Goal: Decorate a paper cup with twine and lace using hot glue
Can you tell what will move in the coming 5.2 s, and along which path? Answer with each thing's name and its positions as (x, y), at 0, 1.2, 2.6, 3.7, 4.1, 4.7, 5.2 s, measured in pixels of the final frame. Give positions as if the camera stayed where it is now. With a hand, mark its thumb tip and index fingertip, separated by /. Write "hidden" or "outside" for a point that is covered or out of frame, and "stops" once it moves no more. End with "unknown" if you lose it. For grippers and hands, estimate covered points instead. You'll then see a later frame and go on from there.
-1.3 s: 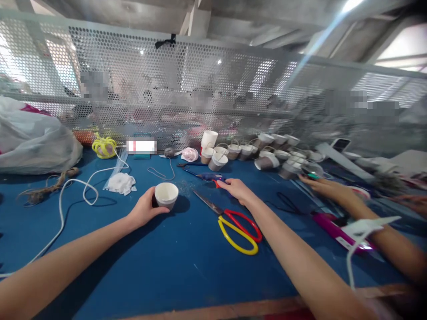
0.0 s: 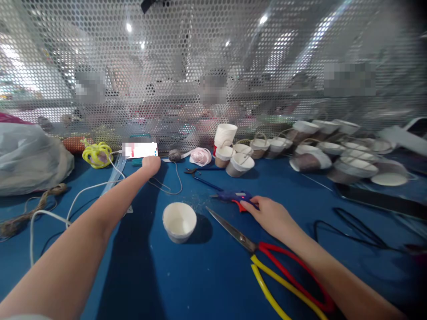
blue hot glue gun: (237, 197) (237, 199) hidden (241, 234) stops
right hand: (243, 200)/(247, 209) (247, 198)/(249, 205) (173, 173)/(167, 180) (251, 195)/(249, 199) (162, 266)/(174, 260) (154, 267)/(170, 268) (149, 284)/(156, 254)

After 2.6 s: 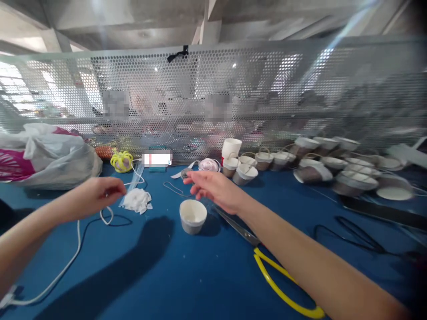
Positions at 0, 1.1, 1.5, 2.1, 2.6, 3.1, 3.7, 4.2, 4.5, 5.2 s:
thin metal wire: hidden hidden (199, 287) (194, 277) (192, 289) (196, 284) (205, 304) (204, 298) (196, 289) (179, 230)
left hand: (118, 196)/(123, 197) (144, 183)/(143, 185) (191, 217)/(192, 217) (192, 217)/(187, 220) (192, 214)/(184, 219) (192, 216)/(184, 220) (190, 222)/(184, 225) (179, 207)/(173, 210) (173, 200)/(167, 204) (166, 188)/(160, 196)
right hand: (192, 174)/(187, 180) (248, 189)/(248, 194) (191, 222)/(198, 222) (183, 229)/(194, 232) (183, 233)/(182, 225) (180, 233)/(182, 227) (182, 239)/(189, 236) (187, 236)/(186, 248) (185, 245)/(189, 253) (188, 250)/(194, 258)

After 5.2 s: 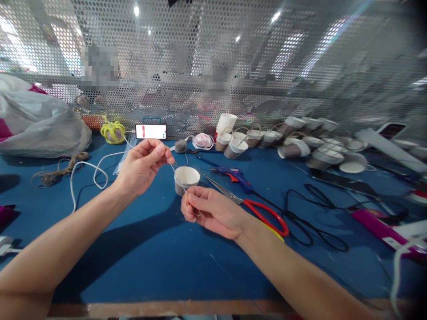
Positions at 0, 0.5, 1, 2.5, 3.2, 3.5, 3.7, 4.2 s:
thin metal wire: (179, 181) (180, 181) (180, 180) (177, 180) (178, 175) (178, 175) (180, 173) (188, 189)
left hand: (167, 145)/(161, 152) (167, 146)/(161, 152) (165, 145)/(160, 149) (161, 142)/(156, 147) (159, 138)/(153, 144) (159, 139)/(152, 145) (156, 136)/(150, 143) (158, 143)/(150, 116)
right hand: (188, 197)/(193, 205) (189, 198)/(191, 208) (190, 200)/(196, 213) (190, 197)/(188, 208) (189, 194)/(193, 205) (192, 192)/(196, 203) (194, 190)/(197, 201) (194, 191)/(200, 200)

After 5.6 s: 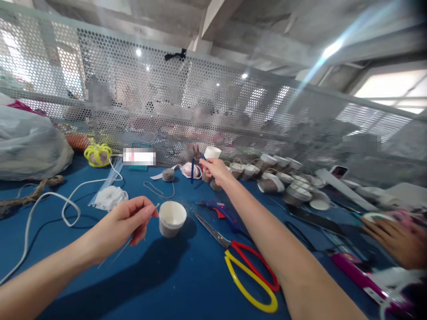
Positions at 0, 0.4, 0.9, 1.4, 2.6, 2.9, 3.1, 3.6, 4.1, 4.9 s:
thin metal wire: (123, 247) (126, 275) outside outside (166, 242) (167, 243) (168, 242) (168, 244) (168, 245) (168, 237)
blue-handled pliers: (197, 163) (203, 192) (204, 236) (195, 226) (186, 245) (187, 245) (187, 246) (186, 247) (187, 250) (188, 246)
left hand: (157, 204)/(154, 219) (178, 230)/(167, 224) (187, 268)/(171, 263) (197, 276)/(186, 258) (174, 243)/(172, 249) (175, 244)/(171, 252) (175, 243)/(171, 250) (173, 244)/(172, 253) (172, 248)/(171, 256) (172, 240)/(167, 249)
right hand: (197, 158)/(197, 157) (225, 210)/(234, 229) (203, 245)/(183, 233) (179, 249)/(174, 232) (184, 253)/(177, 234) (186, 250)/(179, 237) (185, 249)/(180, 242) (182, 256)/(179, 241) (182, 257)/(179, 244) (180, 259)/(178, 240)

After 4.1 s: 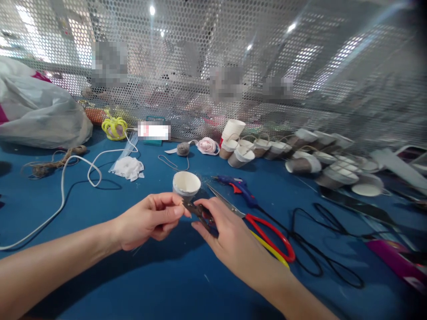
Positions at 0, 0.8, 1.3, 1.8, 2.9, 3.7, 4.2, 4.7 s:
thin metal wire: (183, 205) (183, 199) (181, 202) (181, 202) (181, 203) (143, 244) (139, 248) (137, 249)
left hand: (187, 207)/(186, 216) (187, 201)/(182, 211) (185, 205)/(184, 213) (182, 206)/(182, 213) (189, 205)/(183, 214) (190, 205)/(184, 211) (182, 205)/(179, 210) (182, 207)/(184, 209)

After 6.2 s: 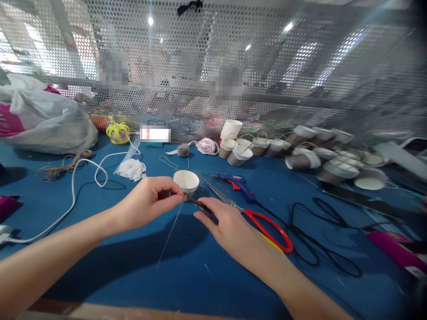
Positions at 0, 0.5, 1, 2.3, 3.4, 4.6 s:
thin metal wire: (171, 231) (171, 241) (131, 249) (158, 222) (146, 257) (156, 233)
blue-handled pliers: (203, 207) (210, 198) (205, 201) (212, 192) (204, 202) (204, 195)
left hand: (181, 197)/(181, 204) (189, 197)/(191, 194) (189, 192)/(187, 197) (182, 193)/(187, 197) (184, 197)/(181, 196) (189, 187)/(182, 199)
right hand: (196, 211)/(192, 204) (200, 202)/(197, 204) (196, 203)/(192, 205) (203, 194)/(202, 201) (196, 203)/(197, 214) (198, 198)/(196, 194)

